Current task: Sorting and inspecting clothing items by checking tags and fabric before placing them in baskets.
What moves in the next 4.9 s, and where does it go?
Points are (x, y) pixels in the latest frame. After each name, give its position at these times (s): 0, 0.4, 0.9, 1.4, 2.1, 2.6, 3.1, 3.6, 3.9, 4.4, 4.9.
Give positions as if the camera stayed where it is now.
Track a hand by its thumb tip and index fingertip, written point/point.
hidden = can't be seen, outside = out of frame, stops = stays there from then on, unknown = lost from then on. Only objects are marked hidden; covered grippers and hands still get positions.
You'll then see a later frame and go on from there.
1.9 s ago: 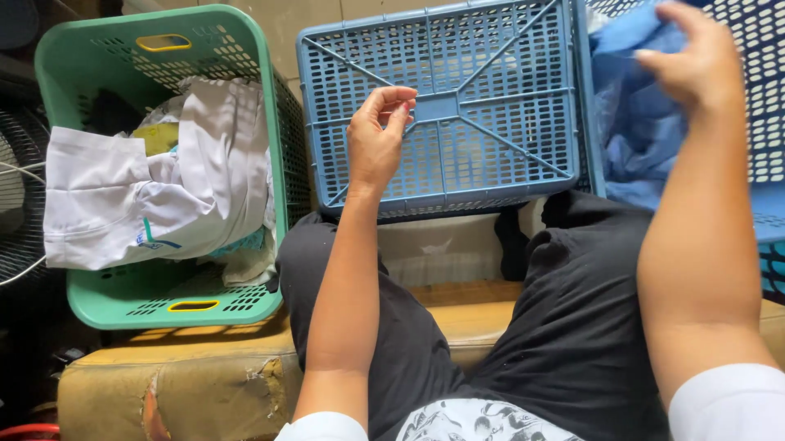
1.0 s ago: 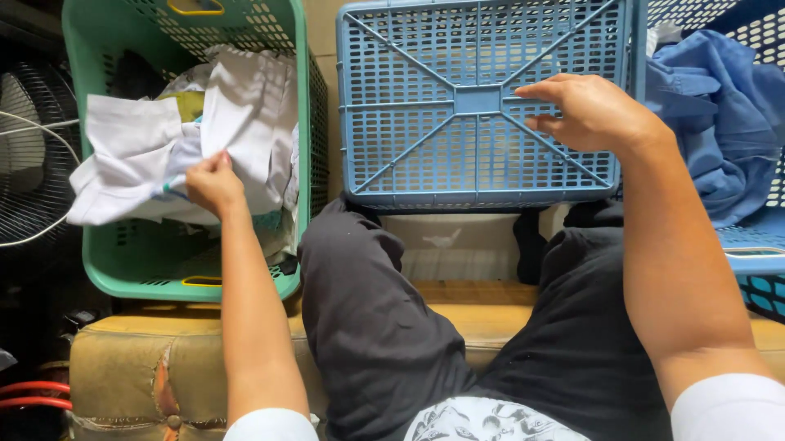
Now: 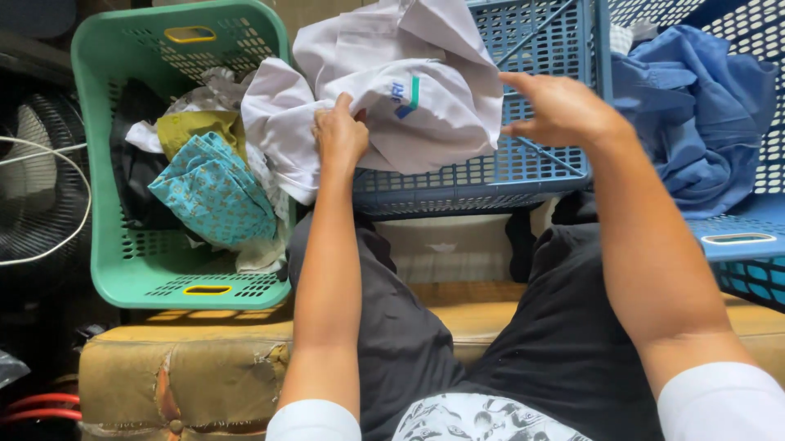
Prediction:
white button-up shirt with blue logo: (386, 96) (428, 67) (469, 76) (466, 87) (475, 78) (470, 82) (474, 79) stops
left hand: (357, 112)/(354, 103) (445, 96)/(443, 78) (385, 94)/(384, 87) (403, 146)/(410, 127) (454, 117)/(445, 99) (464, 114)/(447, 97) (438, 108)/(437, 103) (440, 104)/(439, 105) (439, 111)/(443, 108) (436, 103)/(434, 104) (436, 104)/(434, 107)
right hand: (505, 133)/(503, 71) (541, 101)/(546, 99) (536, 38)/(533, 13) (478, 135)/(478, 130) (471, 116)/(476, 102) (474, 113)/(475, 98) (459, 115)/(456, 99) (450, 120)/(454, 103) (467, 114)/(446, 104) (469, 110)/(448, 110) (459, 105)/(452, 111)

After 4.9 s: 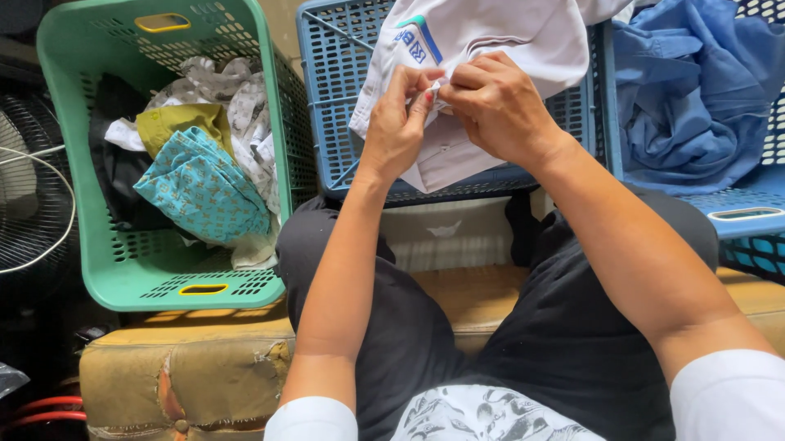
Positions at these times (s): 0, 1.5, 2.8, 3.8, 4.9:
white button-up shirt with blue logo: (472, 71) (466, 79) (465, 86) (460, 83) (459, 82)
left hand: (430, 93)/(427, 96) (376, 91)/(373, 94) (434, 107)/(441, 108) (440, 97)/(439, 97) (434, 89)/(436, 94)
right hand: (454, 93)/(447, 100) (444, 121)/(444, 111) (444, 108)/(453, 102) (456, 101)/(460, 97) (447, 100)/(450, 97)

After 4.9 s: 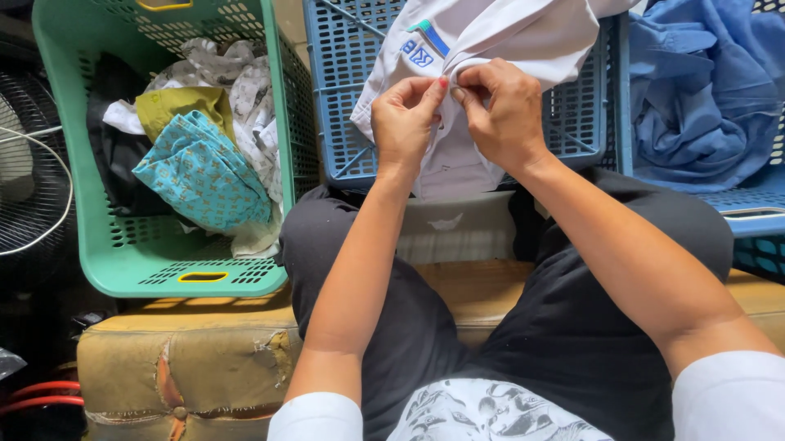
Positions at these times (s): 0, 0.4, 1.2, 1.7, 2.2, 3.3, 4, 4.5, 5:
left hand: (443, 78)/(444, 84) (435, 86)/(437, 93) (439, 80)/(438, 88) (385, 104)/(384, 98) (469, 95)/(470, 98) (451, 82)/(442, 84) (449, 84)/(449, 81) (447, 83)/(451, 79) (448, 83)/(446, 93)
right hand: (456, 90)/(459, 87) (450, 96)/(449, 96) (453, 77)/(466, 92) (491, 158)/(519, 149) (489, 163)/(505, 159) (478, 94)/(480, 92) (471, 90)/(466, 88) (463, 96)/(471, 93) (461, 104)/(460, 101)

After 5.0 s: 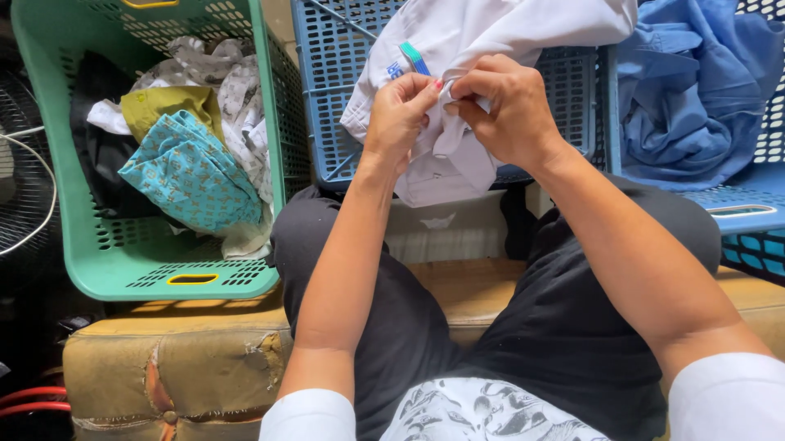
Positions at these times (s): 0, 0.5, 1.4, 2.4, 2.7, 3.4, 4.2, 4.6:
white button-up shirt with blue logo: (456, 76) (466, 83) (465, 89) (439, 100) stops
left hand: (442, 82)/(440, 92) (367, 76)/(363, 83) (433, 98)/(440, 104) (423, 100)/(425, 110) (439, 94)/(435, 78) (431, 90)/(435, 90) stops
right hand: (455, 103)/(454, 101) (492, 153)/(494, 148) (547, 80)/(539, 66) (432, 114)/(450, 105) (447, 110)/(456, 109) (459, 105)/(461, 102) (447, 86)/(446, 89) (451, 90)/(451, 89)

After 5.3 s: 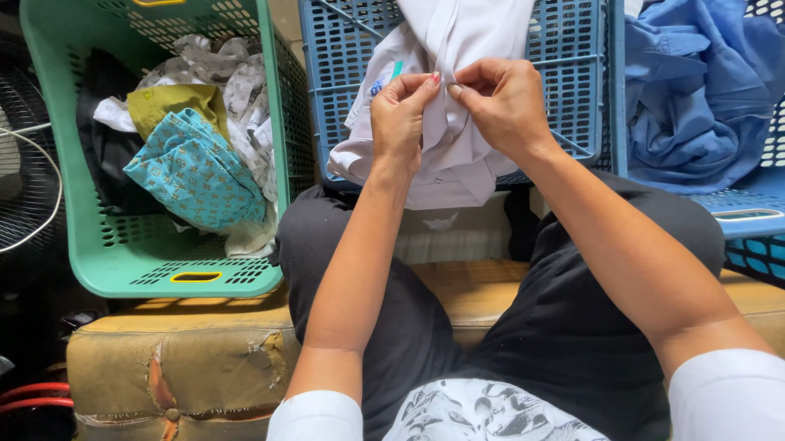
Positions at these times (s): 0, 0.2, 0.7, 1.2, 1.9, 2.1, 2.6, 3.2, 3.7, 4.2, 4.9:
left hand: (438, 76)/(433, 79) (433, 77)/(430, 84) (374, 113)/(375, 109) (441, 105)/(435, 88) (453, 106)/(447, 96) (462, 110)/(442, 87) (444, 92)/(451, 89) (453, 82)/(447, 84) (448, 85)/(447, 80) (442, 82)/(441, 78) (411, 100)/(413, 103)
right hand: (450, 86)/(452, 87) (446, 89)/(451, 90) (493, 138)/(487, 134) (471, 176)/(469, 178) (464, 117)/(459, 124) (488, 96)/(477, 98) (455, 84)/(470, 83) (457, 75)/(467, 76) (454, 70)/(468, 72) (453, 77)/(461, 76) (472, 97)/(476, 94)

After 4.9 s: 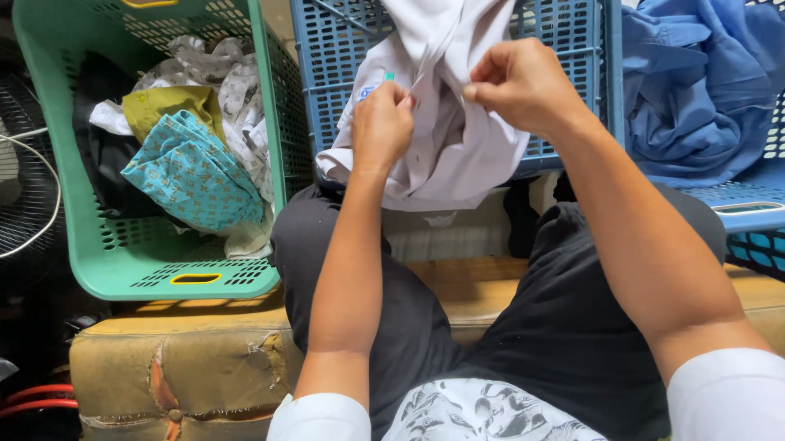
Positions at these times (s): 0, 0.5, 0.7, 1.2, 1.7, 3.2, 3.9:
left hand: (407, 98)/(409, 100) (436, 104)/(430, 86) (442, 106)/(424, 90) (434, 97)/(436, 99) (449, 81)/(453, 78) (447, 90)/(437, 94) (444, 85)/(442, 90)
right hand: (467, 94)/(472, 90) (461, 154)/(459, 154) (464, 151)/(466, 146) (485, 151)/(485, 152) (462, 84)/(467, 90) (452, 96)/(456, 100) (456, 84)/(465, 87)

